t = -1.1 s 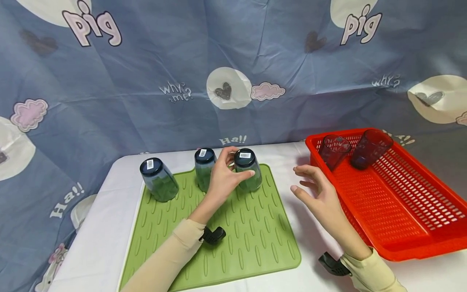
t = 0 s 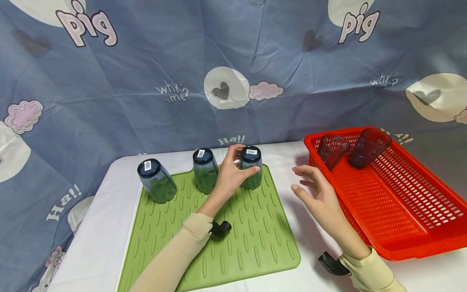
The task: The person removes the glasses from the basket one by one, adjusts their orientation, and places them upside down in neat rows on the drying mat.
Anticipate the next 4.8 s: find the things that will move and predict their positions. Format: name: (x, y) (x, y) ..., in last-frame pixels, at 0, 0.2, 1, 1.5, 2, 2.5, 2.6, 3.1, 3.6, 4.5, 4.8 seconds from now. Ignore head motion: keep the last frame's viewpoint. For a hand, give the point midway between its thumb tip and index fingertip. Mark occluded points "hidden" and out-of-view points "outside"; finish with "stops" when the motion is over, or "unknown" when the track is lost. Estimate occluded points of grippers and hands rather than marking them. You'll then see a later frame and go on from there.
left hand: (247, 156) (247, 156) (242, 159) (237, 167) (225, 180) (213, 193) (211, 195) (204, 207) (202, 214) (207, 217) (208, 219)
right hand: (289, 177) (289, 177) (288, 178) (287, 180) (286, 180) (285, 182) (285, 182) (286, 182) (285, 183) (300, 188) (317, 189)

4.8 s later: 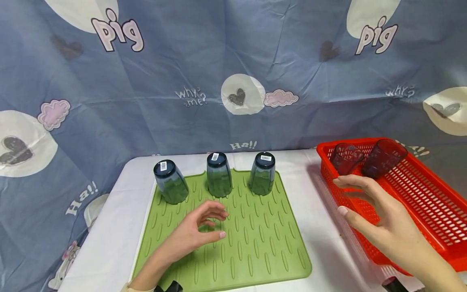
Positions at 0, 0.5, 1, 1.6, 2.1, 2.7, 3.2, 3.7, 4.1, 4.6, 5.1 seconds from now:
translucent dark blue glass: (384, 158) (384, 158) (384, 158) (384, 158) (384, 158) (384, 158) (385, 159) (385, 159) (384, 160) (392, 154) (398, 149)
left hand: (221, 221) (222, 222) (224, 223) (225, 225) (227, 228) (229, 232) (230, 232) (224, 228) (219, 225) (218, 222) (217, 221)
right hand: (333, 195) (360, 176) (376, 154) (386, 147) (388, 145) (385, 145) (383, 147) (380, 149) (383, 149) (392, 142) (400, 138)

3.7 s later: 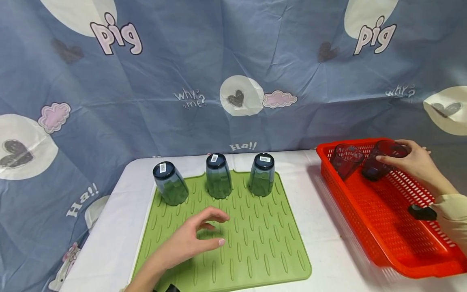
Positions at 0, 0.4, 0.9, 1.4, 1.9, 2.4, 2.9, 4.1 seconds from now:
translucent dark blue glass: (385, 160) (384, 160) (391, 154) (397, 149) (402, 146) (409, 140) (416, 138) (398, 149)
left hand: (223, 229) (218, 226) stops
right hand: (380, 149) (383, 149) (392, 142) (400, 138) (404, 137) (410, 132) (421, 130) (413, 140)

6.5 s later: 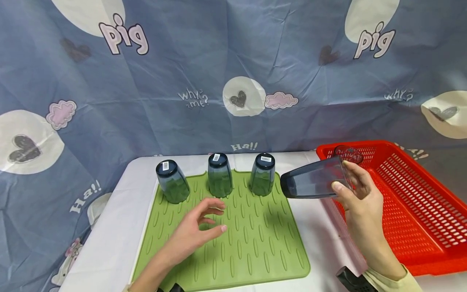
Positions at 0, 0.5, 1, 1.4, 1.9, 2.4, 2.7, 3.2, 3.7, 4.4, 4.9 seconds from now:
translucent dark blue glass: (316, 180) (298, 189) (283, 198) (271, 207) (261, 215) (259, 217) (257, 218) (256, 219) (254, 219) (247, 217) (244, 216)
left hand: (222, 216) (228, 218) (230, 217) (233, 218) (237, 222) (239, 223) (238, 222) (236, 224) (233, 222) (223, 216) (219, 214)
right hand: (334, 172) (315, 180) (300, 189) (288, 198) (278, 207) (278, 210) (277, 212) (274, 213) (273, 213) (283, 203) (290, 197)

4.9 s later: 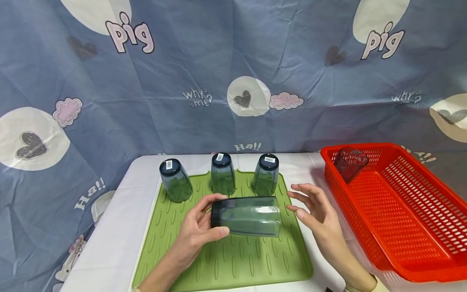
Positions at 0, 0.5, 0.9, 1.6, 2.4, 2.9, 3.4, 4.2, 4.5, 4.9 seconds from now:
translucent dark blue glass: (247, 217) (242, 218) (237, 217) (225, 218) (206, 216) (197, 213) (189, 211) (166, 218) (163, 223) (165, 226)
left hand: (222, 214) (217, 212) (212, 210) (203, 208) (193, 204) (188, 202) (179, 198) (159, 206) (155, 211) (157, 216)
right hand: (293, 198) (300, 193) stops

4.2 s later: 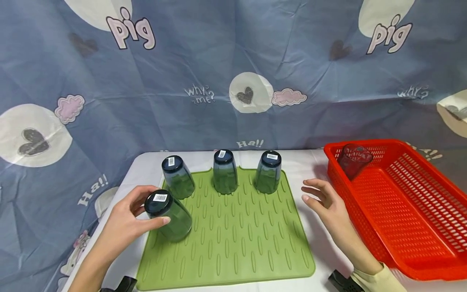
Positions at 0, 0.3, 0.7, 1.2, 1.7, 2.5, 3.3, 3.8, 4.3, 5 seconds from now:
left hand: (161, 203) (158, 208) (160, 213) (160, 211) (159, 210) (161, 199) (209, 210) (228, 225) (233, 230) (236, 236)
right hand: (300, 189) (300, 190) (300, 190) (300, 190) (301, 190) (299, 190) (299, 191) (300, 191) (299, 194) (321, 201)

